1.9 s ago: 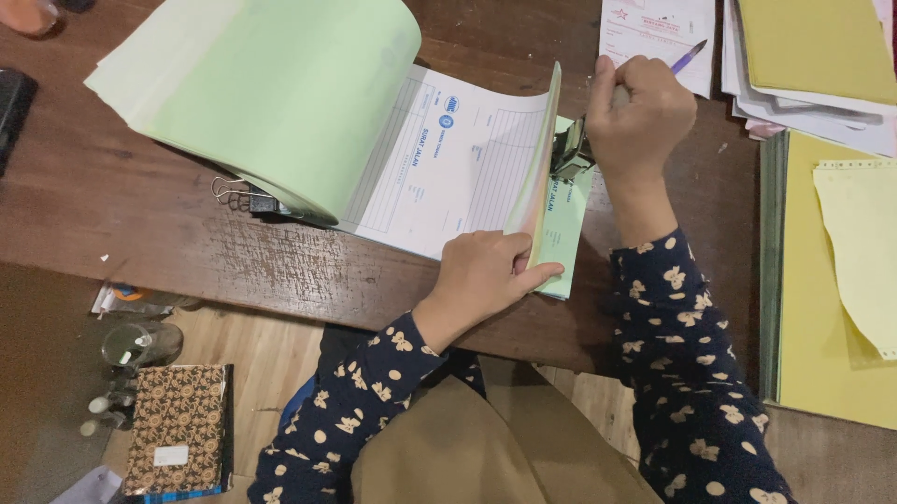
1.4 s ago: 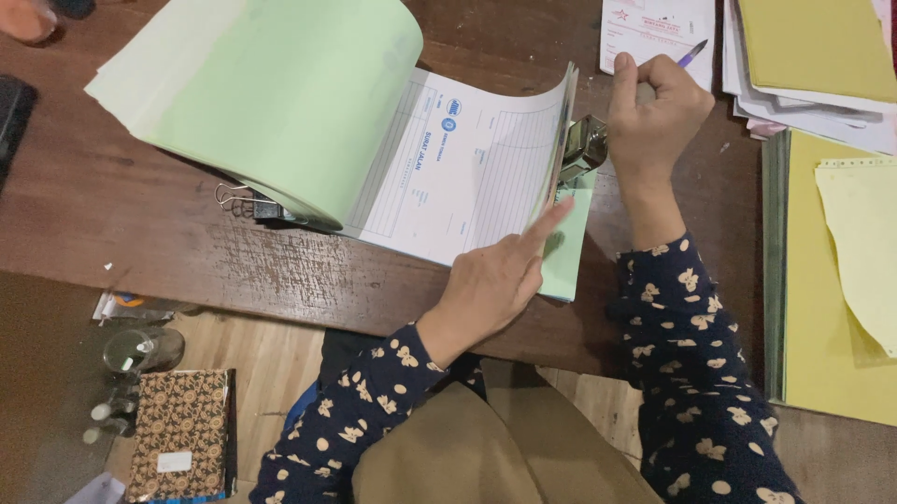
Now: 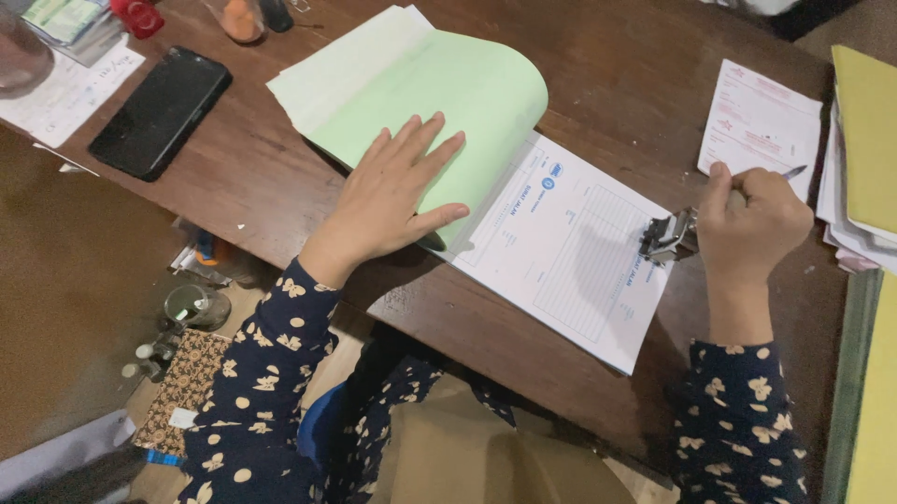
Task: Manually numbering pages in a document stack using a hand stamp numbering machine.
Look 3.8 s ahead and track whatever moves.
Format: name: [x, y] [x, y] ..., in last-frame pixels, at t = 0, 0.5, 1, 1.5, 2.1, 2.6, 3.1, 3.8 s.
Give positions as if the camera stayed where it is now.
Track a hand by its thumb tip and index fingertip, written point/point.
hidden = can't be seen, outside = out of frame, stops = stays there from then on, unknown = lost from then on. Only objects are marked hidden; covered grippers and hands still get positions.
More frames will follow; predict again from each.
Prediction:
metal hand numbering stamp: [687, 230] [682, 226] [706, 228] [670, 230] [767, 228] [672, 226] [684, 230] [683, 224]
purple pen: [788, 176] [776, 163] [797, 167] [780, 194] [794, 194] [785, 184] [790, 177] [788, 175]
left hand: [466, 211]/[461, 135] [249, 24]/[225, 0] [330, 75]/[313, 70] [642, 373]/[634, 313] [626, 340]/[576, 328] [624, 340]/[609, 331] [626, 343]/[632, 272] [626, 341]/[600, 307]
right hand: [725, 164]/[732, 207] [720, 160]/[724, 201] [759, 158]/[748, 201] [697, 173]/[696, 203] [855, 153]/[833, 202] [700, 173]/[700, 206] [715, 165]/[715, 198] [713, 165]/[714, 200]

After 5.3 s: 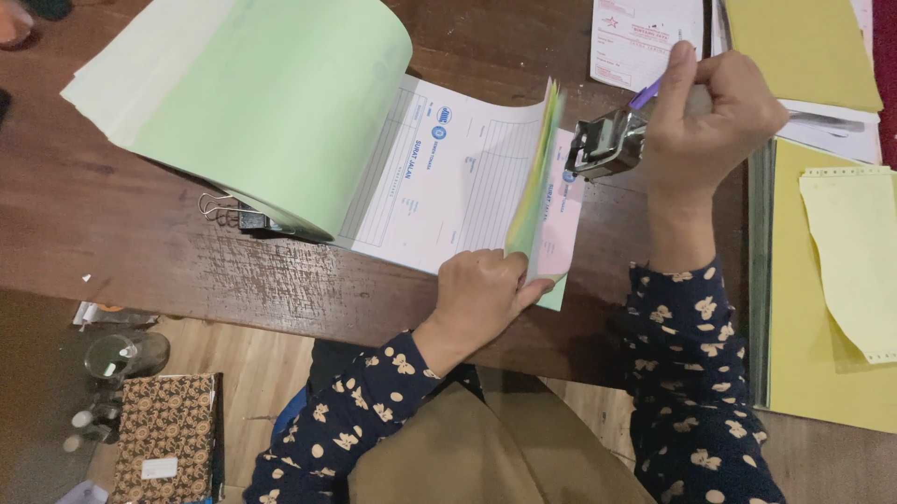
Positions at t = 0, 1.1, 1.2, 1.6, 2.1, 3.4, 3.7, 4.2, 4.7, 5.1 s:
metal hand numbering stamp: [628, 136] [599, 144] [635, 133] [568, 158] [590, 147] [609, 34] stops
purple pen: [650, 92] [686, 61] [660, 83] [664, 78] [676, 64] [658, 80] stops
clipped stack of multicolour forms: [376, 162] [374, 164] [372, 161] [373, 162] [374, 163] [383, 156] [388, 151] [388, 149] [365, 171] [282, 176]
mustard yellow cover sheet: [802, 48] [802, 48] [802, 48] [802, 48] [802, 48] [802, 48] outside [720, 60] [619, 138] [525, 212]
left hand: [553, 283]/[505, 286] [549, 283]/[521, 280] [557, 294]/[510, 277] [532, 275]/[510, 283] [516, 282]/[543, 223] [474, 245]/[453, 257] [477, 245]/[449, 259] [464, 224]/[439, 235] outside/[189, 28] [416, 185]/[382, 157]
right hand: [690, 40]/[682, 98] [635, 59]/[635, 108] [711, 37]/[705, 104] [583, 88]/[590, 123] [623, 59]/[629, 109] [818, 74]/[866, 96] [824, 80]/outside unknown

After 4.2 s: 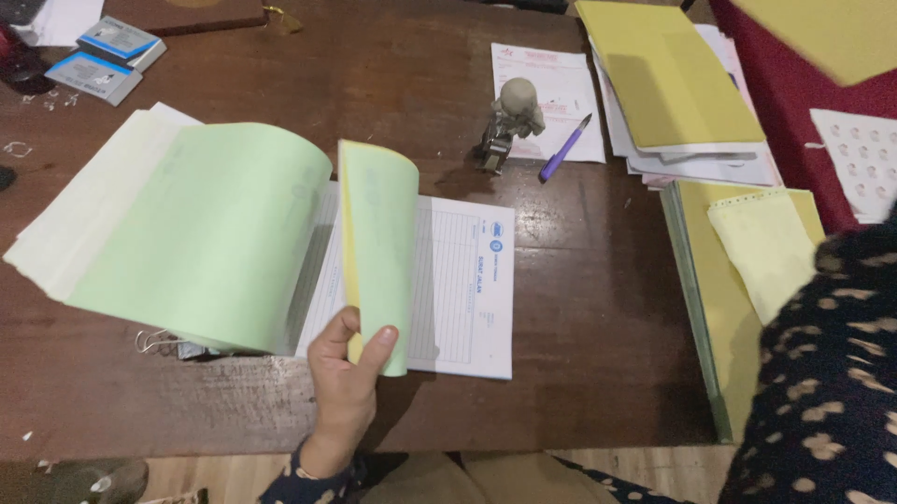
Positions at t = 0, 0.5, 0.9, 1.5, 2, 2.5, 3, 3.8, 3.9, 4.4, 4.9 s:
clipped stack of multicolour forms: [311, 269] [258, 328] [180, 342] [293, 295] [295, 276] [298, 275] [364, 307] [363, 308] [360, 306] [351, 332] [371, 263]
mustard yellow cover sheet: [604, 136] [523, 226] [439, 319] [501, 352] [506, 342] [513, 342] [521, 335] [528, 327] stops
left hand: [390, 330]/[368, 344] [72, 235]/[54, 260] [276, 358]/[254, 326] [17, 361]/[60, 310] [51, 284]/[31, 293] [118, 264]/[13, 256] [296, 329]/[204, 307] [314, 380]/[258, 314] [146, 308]/[67, 251] [76, 295]/outside [422, 357]/[398, 317]

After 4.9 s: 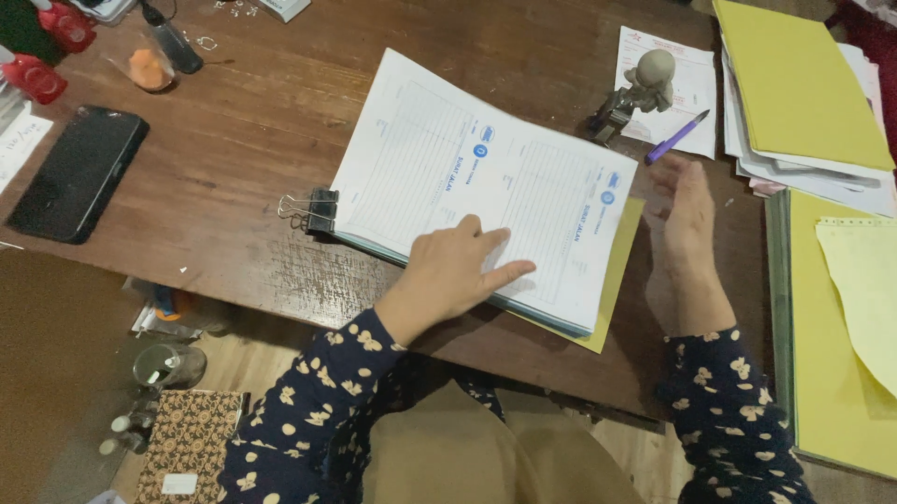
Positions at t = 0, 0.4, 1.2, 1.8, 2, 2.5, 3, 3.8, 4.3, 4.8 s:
metal hand numbering stamp: [631, 98] [631, 98] [631, 98] [631, 98] [631, 98] [631, 98] [631, 98] [631, 98] [644, 112] [622, 136]
clipped stack of multicolour forms: [479, 193] [475, 206] [506, 179] [518, 184] stops
mustard yellow cover sheet: [617, 277] [607, 269] [464, 307] [477, 313] stops
pale yellow perforated paper: [861, 297] [861, 297] [861, 297] [861, 297] [861, 297] [879, 301] [729, 123] [310, 47] [333, 53] [333, 53]
left hand: [532, 263]/[502, 238] [390, 286]/[352, 255] [421, 104]/[432, 93] [437, 97]/[450, 89] [435, 96]/[449, 86] [443, 104]/[457, 98] [492, 151]/[427, 38] [288, 84]/[282, 82] [330, 206]/[312, 153] [28, 124]/outside
right hand: [696, 163]/[660, 158] [553, 130]/[566, 153] [667, 144]/[682, 157] [728, 116]/[731, 113] [862, 133]/[864, 128] outside [815, 274]/[776, 257] [715, 35]/[731, 1] [644, 86]/[678, 70] [639, 93]/[656, 84]

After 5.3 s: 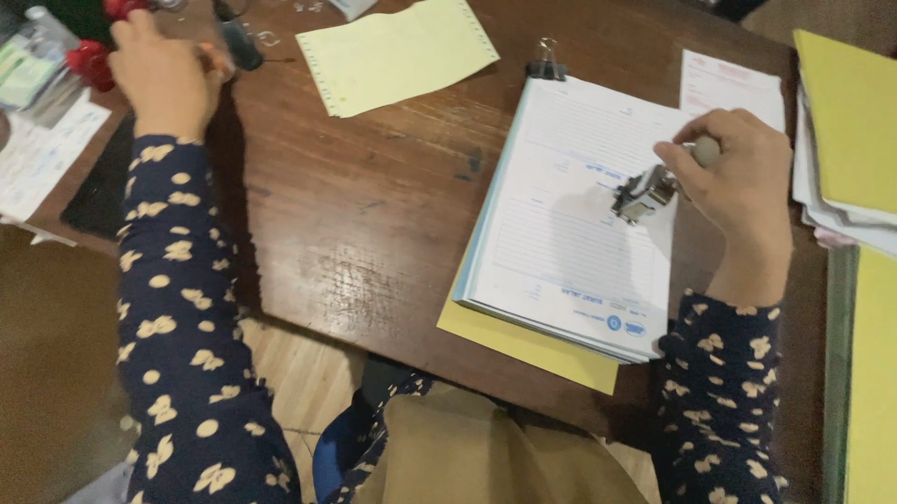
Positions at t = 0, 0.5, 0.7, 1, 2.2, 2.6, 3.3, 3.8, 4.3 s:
metal hand numbering stamp: [662, 182] [686, 171] [679, 170] [679, 170] [677, 186] [748, 189] [686, 183] [686, 183] [681, 197]
clipped stack of multicolour forms: [577, 214] [577, 214] [582, 220] [566, 216] [570, 218] [574, 219] [585, 208] [570, 231] [576, 225]
mustard yellow cover sheet: [527, 347] [527, 347] [551, 361] [529, 352] [475, 315] [475, 315] [475, 315] [530, 368] [483, 332]
left hand: [225, 66]/[185, 55] [519, 357]/[488, 262] [516, 331]/[480, 252] [497, 316]/[487, 237] [637, 354]/[634, 303] [624, 341]/[619, 323] [603, 361]/[609, 293] [510, 336]/[486, 240] [643, 384]/[628, 335]
right hand: [661, 144]/[679, 145] [727, 87]/[715, 126] [786, 74]/[695, 97] [686, 94]/[662, 125] [677, 138]/[707, 147] [818, 103]/[801, 148] [841, 95]/[740, 88] [687, 120]/[655, 140] [674, 153]/[704, 164]

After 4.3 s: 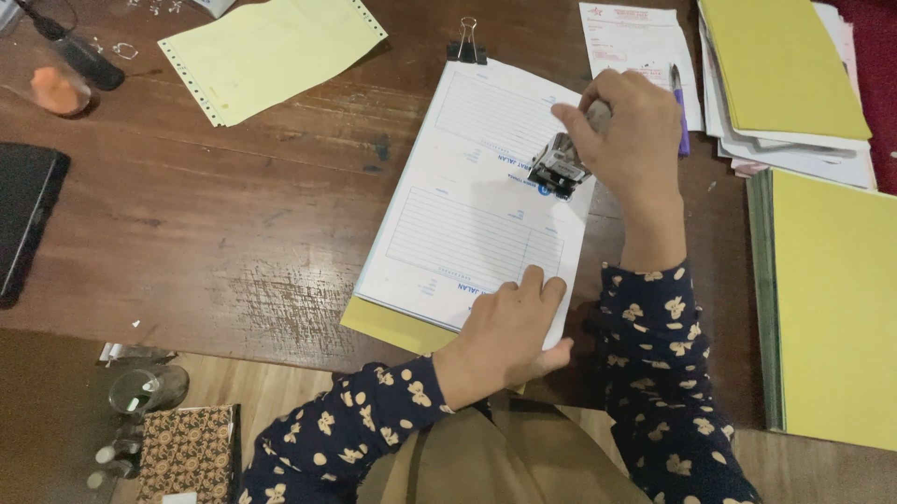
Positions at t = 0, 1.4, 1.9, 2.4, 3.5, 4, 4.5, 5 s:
metal hand numbering stamp: [572, 151] [556, 159] [644, 149] [561, 168] [589, 154] [609, 151] [562, 158] [573, 154]
left hand: [570, 344]/[547, 299] [534, 320]/[525, 301] [538, 329]/[490, 327] [533, 325]/[530, 302] [539, 318]/[497, 320] [547, 327]/[490, 328] [535, 314]/[548, 264] [536, 332]/[532, 283]
right hand: [557, 107]/[587, 114] [561, 93]/[572, 133] [708, 47]/[711, 110] [563, 92]/[571, 134] [625, 62]/[620, 107] [651, 58]/[656, 120] [564, 80]/[583, 125] [606, 72]/[612, 123]

